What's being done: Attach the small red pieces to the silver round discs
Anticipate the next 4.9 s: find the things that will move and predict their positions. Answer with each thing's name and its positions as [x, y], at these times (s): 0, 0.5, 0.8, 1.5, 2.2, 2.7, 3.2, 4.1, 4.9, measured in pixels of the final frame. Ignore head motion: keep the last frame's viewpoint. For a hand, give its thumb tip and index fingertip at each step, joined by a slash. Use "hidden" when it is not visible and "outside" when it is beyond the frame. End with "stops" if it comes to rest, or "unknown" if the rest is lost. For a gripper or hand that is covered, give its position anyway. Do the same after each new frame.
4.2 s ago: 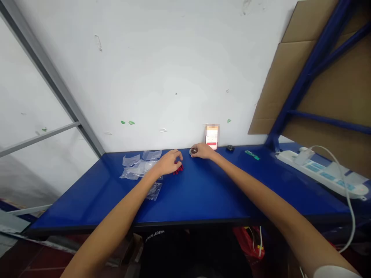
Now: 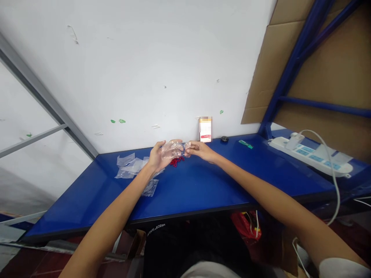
clear plastic bag: [174, 149] [174, 153] [180, 155] [184, 148] [185, 149] [185, 150] [187, 148] [192, 146] [200, 143]
left hand: [166, 140]/[181, 142] [168, 139]/[183, 145] [177, 151]/[185, 146] [183, 149]/[180, 147] [185, 150]/[182, 146] [186, 149]/[184, 145] [173, 147]/[173, 144] [174, 156]/[175, 156] [184, 149]/[187, 146]
right hand: [186, 151]/[186, 151] [186, 154]/[187, 154] [186, 153]/[186, 153] [183, 157]/[183, 139] [187, 156]/[187, 145] [183, 155]/[187, 150] [191, 153]/[193, 149] [194, 151]/[197, 147] [200, 147]/[202, 144]

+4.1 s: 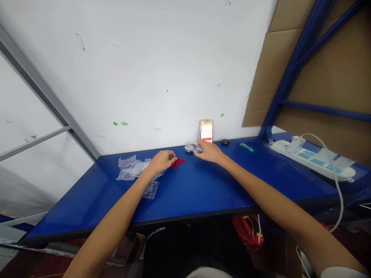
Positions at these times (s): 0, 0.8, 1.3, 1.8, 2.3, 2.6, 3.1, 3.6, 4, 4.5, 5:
clear plastic bag: [193, 148] [202, 146] [202, 146] [201, 146] [200, 147] [198, 150] [199, 149] [202, 146] [189, 147] [161, 151] [154, 153]
silver round disc: hidden [190, 147] [190, 147] [190, 146] [176, 138] [176, 147] [186, 146] [189, 148] stops
left hand: [176, 158]/[176, 159] [185, 152]/[188, 148] [188, 151]/[189, 152] [186, 148]/[187, 149] [177, 141]/[176, 141] [176, 152]/[176, 152] [182, 147]/[184, 148] [189, 147]/[190, 144] [182, 147]/[180, 147] [161, 144]/[161, 141] [177, 161]/[178, 160]
right hand: [195, 153]/[198, 149] [201, 150]/[203, 146] [201, 150]/[203, 147] [200, 150]/[203, 147] [199, 152]/[202, 148] [199, 158]/[202, 151] [199, 156]/[203, 149] [201, 152]/[205, 144] [188, 155]/[192, 141] [192, 151]/[190, 151] [194, 144]/[192, 144]

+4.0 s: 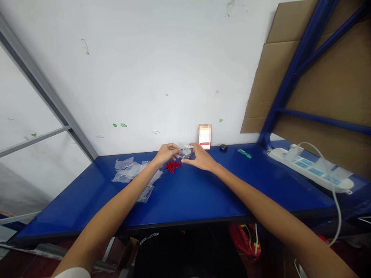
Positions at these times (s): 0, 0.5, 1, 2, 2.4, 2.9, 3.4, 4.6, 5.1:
clear plastic bag: [185, 152] [158, 154] [151, 156] stops
left hand: [179, 151]/[178, 151] [158, 148]/[159, 145] [173, 165]/[175, 164] [175, 159]/[175, 159] [179, 153]/[177, 153] [182, 157]/[183, 157] [181, 158]/[183, 157] [182, 158]/[183, 158] [183, 155]/[182, 155]
right hand: [185, 159]/[189, 146] [190, 155]/[187, 155] [192, 149]/[190, 148] [189, 150]/[189, 151] [186, 153]/[188, 153] [187, 156]/[184, 157] [186, 157]/[183, 157] [186, 158]/[182, 158] [184, 155]/[183, 154]

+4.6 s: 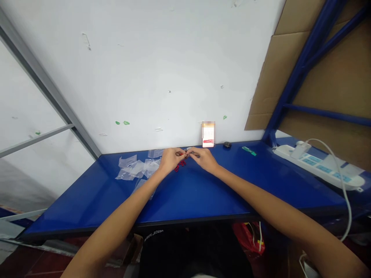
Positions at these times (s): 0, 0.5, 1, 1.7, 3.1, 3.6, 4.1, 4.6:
silver round disc: [187, 153] [187, 152] [187, 150] [188, 153] [189, 157] [194, 160] [197, 161] [199, 160]
small red piece: [186, 154] [186, 153] [187, 151] hidden hidden [192, 156] [198, 158] [201, 158]
left hand: [186, 155]/[186, 156] [187, 152]/[185, 152] [186, 147]/[186, 149] [190, 156]/[190, 158] [187, 153]/[186, 157] [181, 158]/[181, 160] stops
right hand: [190, 155]/[185, 155] [188, 152]/[187, 151] [191, 153]/[188, 152] [190, 154]/[188, 154] [187, 158]/[187, 162] [192, 159]/[192, 162] [197, 158]/[197, 160] [194, 154]/[190, 149]

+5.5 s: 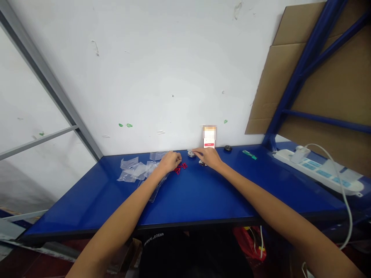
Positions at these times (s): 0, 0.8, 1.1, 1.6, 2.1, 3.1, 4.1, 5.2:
left hand: [180, 160]/[181, 161] [184, 154]/[179, 154] [186, 153]/[185, 153] [186, 154]/[183, 154] [186, 154]/[184, 154] [186, 154]/[183, 153] [187, 153]/[184, 153] [184, 156]/[186, 156]
right hand: [195, 153]/[191, 152] [193, 158]/[190, 156] [190, 153]/[192, 152] [210, 127]/[215, 123] [208, 127]/[216, 122] [213, 131]/[216, 123] [188, 153]/[188, 155] [187, 156]/[183, 154]

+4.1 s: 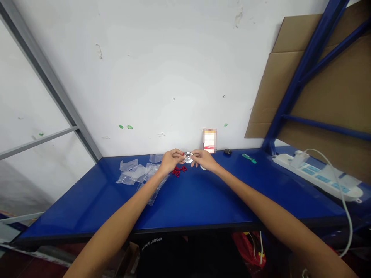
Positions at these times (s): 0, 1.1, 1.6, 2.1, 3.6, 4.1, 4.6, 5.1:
silver round disc: [188, 158] [187, 159] [184, 158] [187, 157] [210, 166] [208, 166] stops
small red piece: [184, 155] [186, 158] [184, 159] [187, 158] [207, 165] hidden hidden hidden
left hand: [188, 156]/[184, 156] [184, 159]/[186, 159] [183, 159]/[183, 161] [189, 158]/[186, 158] [188, 162]/[189, 163] [178, 164]/[182, 164] [185, 169]/[185, 170] [184, 165]/[183, 165]
right hand: [188, 156]/[188, 158] [187, 160]/[184, 157] [190, 164]/[182, 155] [189, 159]/[187, 157] [207, 166]/[206, 167] [198, 159]/[194, 155] [196, 154]/[194, 155] [196, 156]/[193, 153]

